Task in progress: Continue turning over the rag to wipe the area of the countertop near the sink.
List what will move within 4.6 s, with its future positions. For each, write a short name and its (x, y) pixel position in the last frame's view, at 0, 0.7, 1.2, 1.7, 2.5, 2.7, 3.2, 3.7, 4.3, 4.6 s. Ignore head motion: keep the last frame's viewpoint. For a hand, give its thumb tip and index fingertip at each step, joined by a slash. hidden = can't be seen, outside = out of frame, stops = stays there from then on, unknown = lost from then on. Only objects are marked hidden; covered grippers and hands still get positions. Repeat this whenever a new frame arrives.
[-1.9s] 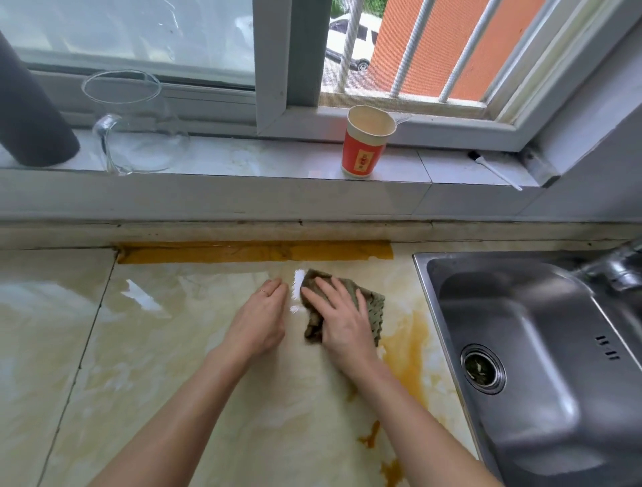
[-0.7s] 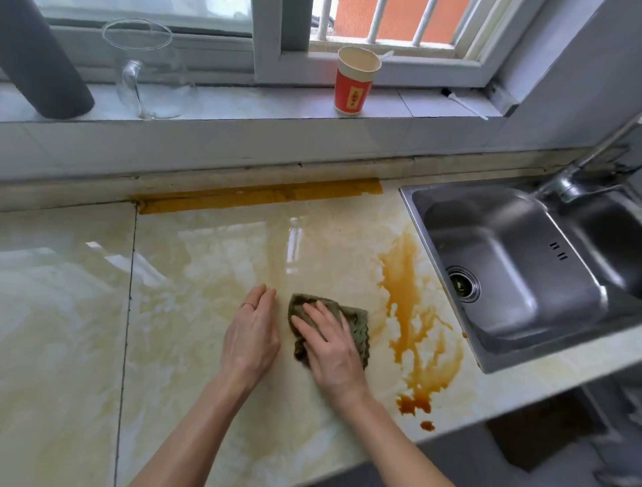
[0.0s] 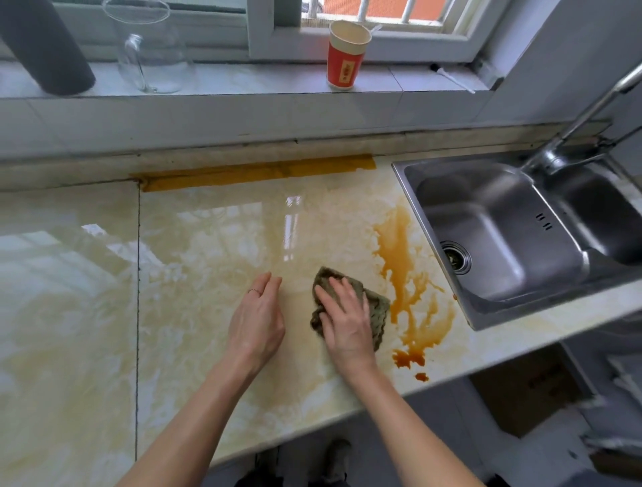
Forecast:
olive green rag: (350, 308) (366, 357) (396, 372) (430, 366) (457, 337) (426, 352) (427, 329) (422, 304) (416, 294) (409, 288)
left hand: (269, 304)/(275, 272) (310, 342)/(308, 311) (322, 357)/(316, 326) (331, 365)/(323, 331) (351, 349)/(345, 316) (351, 348)/(345, 315) (347, 345)/(343, 308) (345, 338)/(340, 304) (335, 319)/(335, 295) (335, 297)/(336, 274)
right hand: (324, 312)/(318, 287) (345, 379)/(327, 353) (379, 409)/(358, 374) (417, 392)/(391, 362) (450, 354)/(428, 326) (420, 372)/(395, 349) (409, 341)/(392, 311) (395, 308)/(387, 283) (389, 296)/(384, 269) (386, 289)/(376, 264)

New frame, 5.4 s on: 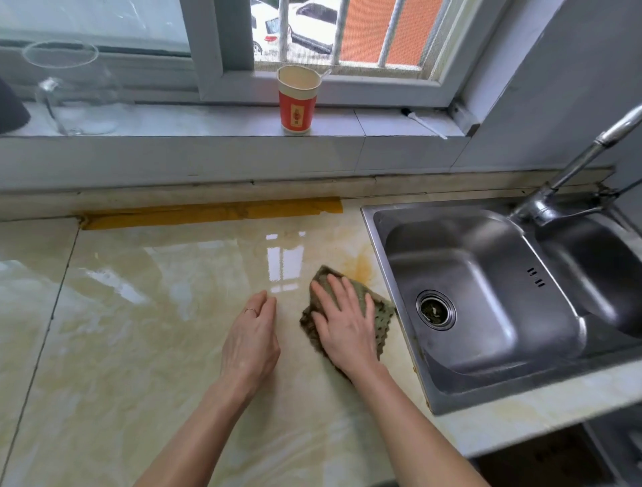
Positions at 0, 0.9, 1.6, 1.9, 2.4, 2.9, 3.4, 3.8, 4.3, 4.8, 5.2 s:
olive green rag: (347, 315) (337, 283) (347, 243) (347, 256) (359, 290) (372, 327) (385, 351) (417, 353) (427, 387) (383, 413) (426, 421)
left hand: (268, 318)/(273, 291) (267, 274)/(270, 241) (271, 272)/(271, 238) (280, 271)/(271, 244) (281, 273)/(271, 244) (278, 275)/(272, 247) (278, 279)/(271, 249) (307, 307)/(303, 277) (328, 317)/(326, 288) (330, 348)/(328, 319) (308, 380)/(304, 347)
right hand: (318, 312)/(315, 281) (310, 279)/(316, 253) (324, 230)/(340, 211) (325, 245)/(344, 225) (337, 281)/(357, 261) (354, 315)/(363, 292) (363, 345)/(372, 313) (400, 337)/(403, 309) (405, 372)/(404, 346) (355, 423)/(351, 379) (398, 426)/(398, 384)

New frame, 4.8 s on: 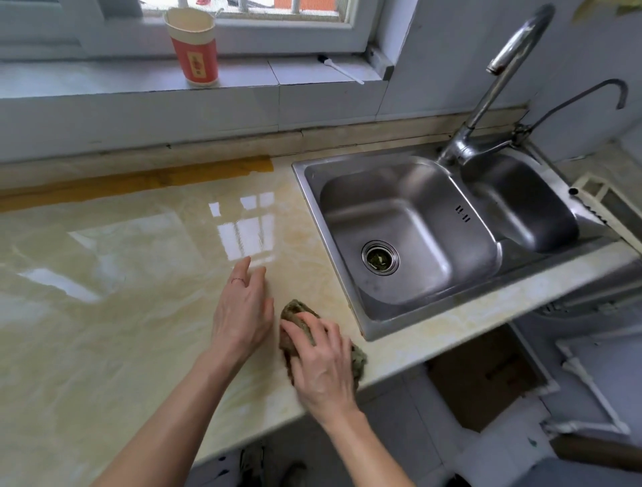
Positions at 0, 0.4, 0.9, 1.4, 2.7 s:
olive green rag: (320, 346) (361, 348) (321, 363) (269, 408) (448, 346)
left hand: (264, 297)/(260, 271) (243, 328)/(237, 299) (220, 354)/(210, 320) (209, 338)/(201, 305) (425, 336)/(418, 310)
right hand: (295, 360)/(287, 321) (337, 356)/(334, 320) (303, 369)/(281, 340) (246, 445)/(218, 412) (443, 352)/(420, 337)

